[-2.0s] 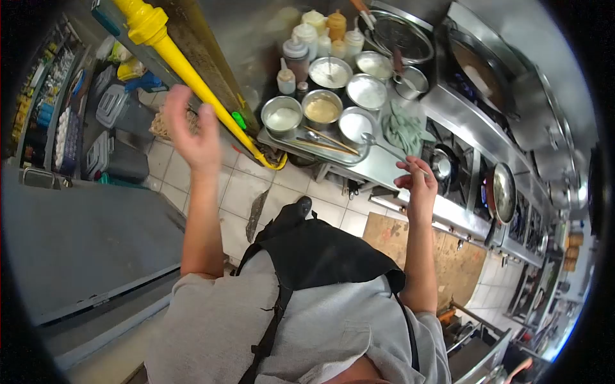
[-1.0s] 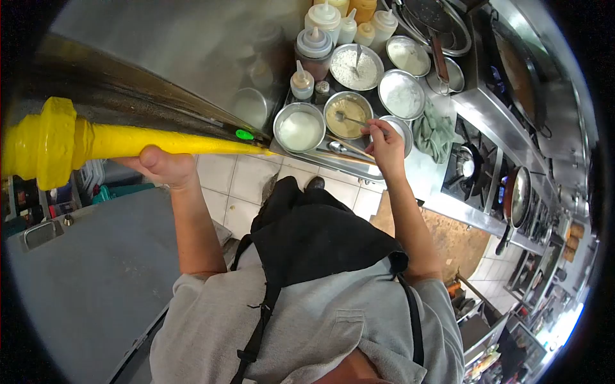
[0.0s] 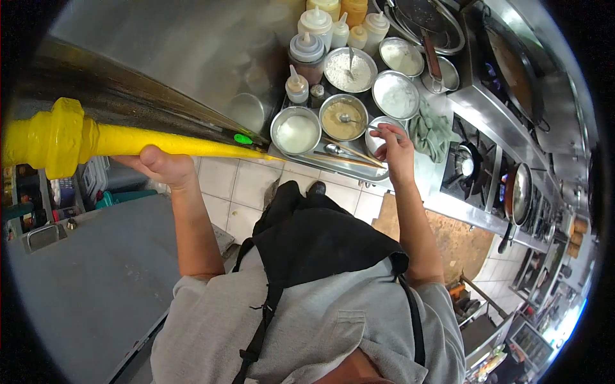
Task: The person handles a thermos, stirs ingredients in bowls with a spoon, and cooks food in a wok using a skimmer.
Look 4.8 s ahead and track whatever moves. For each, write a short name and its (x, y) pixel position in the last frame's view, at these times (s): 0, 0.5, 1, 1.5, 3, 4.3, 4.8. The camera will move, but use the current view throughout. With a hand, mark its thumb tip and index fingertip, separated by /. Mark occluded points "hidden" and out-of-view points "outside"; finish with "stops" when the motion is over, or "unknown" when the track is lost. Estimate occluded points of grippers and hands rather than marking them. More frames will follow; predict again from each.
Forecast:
long metal spoon: (361, 123) (352, 116) (353, 122) (348, 123) (429, 317) hidden hidden
left hand: (143, 152)/(101, 127) (146, 156)/(102, 127) (147, 152)/(114, 133) (148, 153)/(104, 120) (348, 259)/(347, 247) (373, 252)/(371, 242) (395, 272)/(393, 260)
right hand: (386, 127)/(380, 124) (375, 118)/(369, 116) (372, 122)/(369, 119) (371, 121)/(366, 119) (430, 328)/(431, 322) (449, 366)/(451, 366) (455, 336)/(456, 333)

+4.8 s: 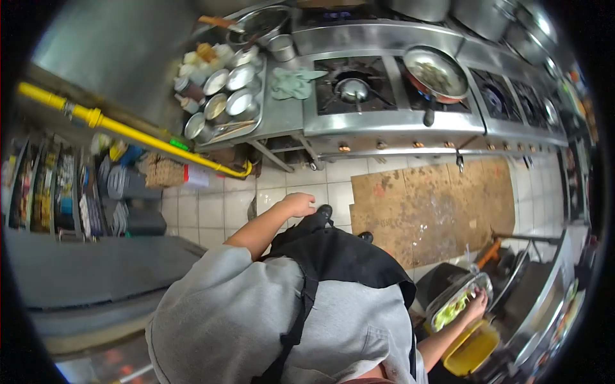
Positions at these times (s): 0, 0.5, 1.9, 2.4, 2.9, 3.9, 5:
long metal spoon: hidden (314, 123) (205, 99) (202, 100) (206, 101) (200, 106) (206, 110)
left hand: (314, 208)/(312, 200) (271, 175)/(272, 168) (113, 117)/(101, 121) (111, 116)/(102, 120) (112, 117)/(101, 121) (112, 115)/(106, 116) (112, 116)/(106, 117)
right hand: (483, 290)/(483, 285) (346, 125)/(340, 122) (209, 97)/(210, 95) (206, 100)/(207, 98) (207, 97)/(210, 96) (203, 106)/(203, 105) (207, 102)/(208, 105)

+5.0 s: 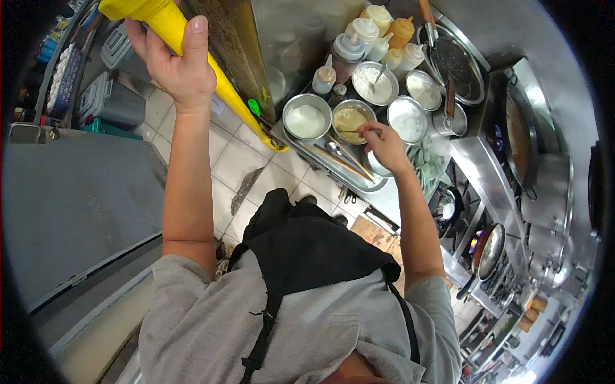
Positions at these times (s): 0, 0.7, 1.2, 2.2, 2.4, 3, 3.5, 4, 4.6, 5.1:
long metal spoon: (355, 132) (363, 131) (365, 117) (358, 119) (357, 123) (365, 123) (369, 136) (364, 124) (350, 123) (361, 132)
right hand: (368, 128)/(362, 127) (374, 123)/(372, 126) (371, 126)/(372, 121) (364, 134)/(362, 127) (364, 138)/(362, 130) (369, 140)/(366, 132) (375, 133)/(376, 132) (368, 139)/(367, 133) (363, 129)/(361, 124) (372, 138)/(370, 133)

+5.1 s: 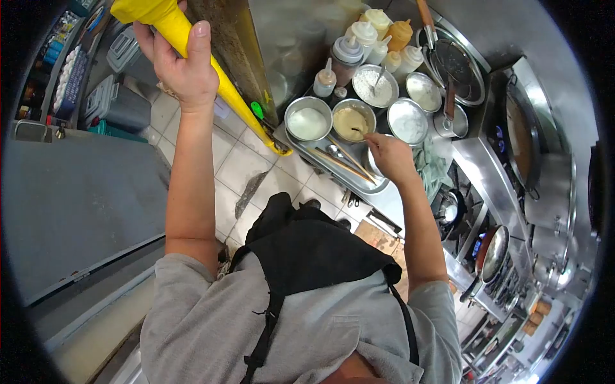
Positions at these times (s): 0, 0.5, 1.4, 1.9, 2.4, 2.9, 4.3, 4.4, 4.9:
long metal spoon: (361, 133) (364, 121) (319, 118) (311, 109) (311, 109) (311, 109) hidden hidden hidden
left hand: (209, 19)/outside (207, 19)/outside (208, 19)/(188, 1) (199, 21)/(159, 7) (358, 176)/(362, 169) (360, 169)/(360, 167) (380, 306)/(385, 301) (380, 309)/(384, 303) (396, 299)/(394, 291)
right hand: (371, 138)/(370, 134) (371, 119)/(370, 119) (324, 115)/(326, 112) (349, 205)/(351, 198) (365, 266)/(366, 264) (356, 291)/(354, 292) (339, 353)/(335, 351) (331, 354)/(327, 352) (347, 359)/(343, 358)

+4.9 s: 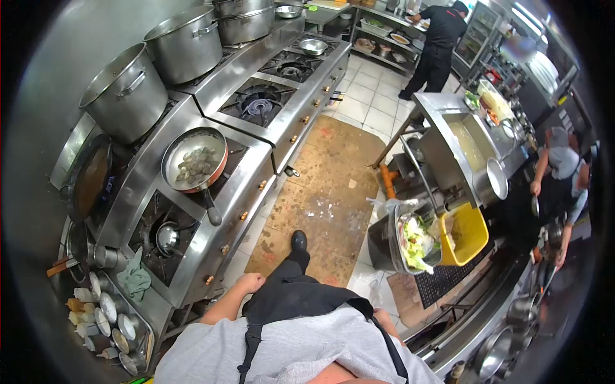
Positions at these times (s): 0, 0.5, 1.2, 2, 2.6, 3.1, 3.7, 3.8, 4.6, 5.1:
left hand: (266, 278)/(263, 277) (268, 258)/(269, 259) (294, 174)/(293, 175) (383, 76)/(388, 86) (373, 53)/(370, 56) (364, 64)/(362, 67) (370, 54)/(366, 56) (372, 52)/(368, 54) (356, 37)/(352, 40) (354, 36)/(351, 39)
right hand: (369, 311)/(369, 313) (387, 227)/(389, 230) (388, 176)/(389, 180) (409, 76)/(400, 82) (397, 69)/(400, 72) (406, 101)/(405, 104) (413, 80)/(414, 83) (412, 75)/(412, 78) (399, 48)/(400, 51) (389, 43)/(390, 46)

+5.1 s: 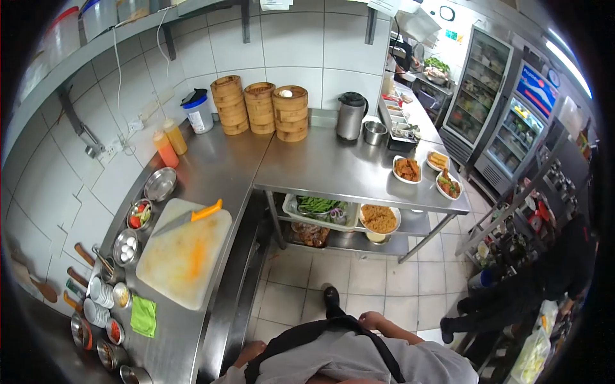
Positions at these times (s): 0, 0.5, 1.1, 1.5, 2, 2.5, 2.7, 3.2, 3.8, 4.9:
left hand: (269, 340)/(266, 341) (270, 311)/(267, 313) (272, 332)/(269, 337) (287, 366)/(287, 370) outside unknown
right hand: (358, 319)/(360, 319) (360, 264)/(365, 266) (338, 265)/(343, 264) (311, 270)/(312, 267) (281, 312)/(284, 308) (266, 319)/(268, 315) (247, 338)/(249, 336) (214, 378)/outside outside outside

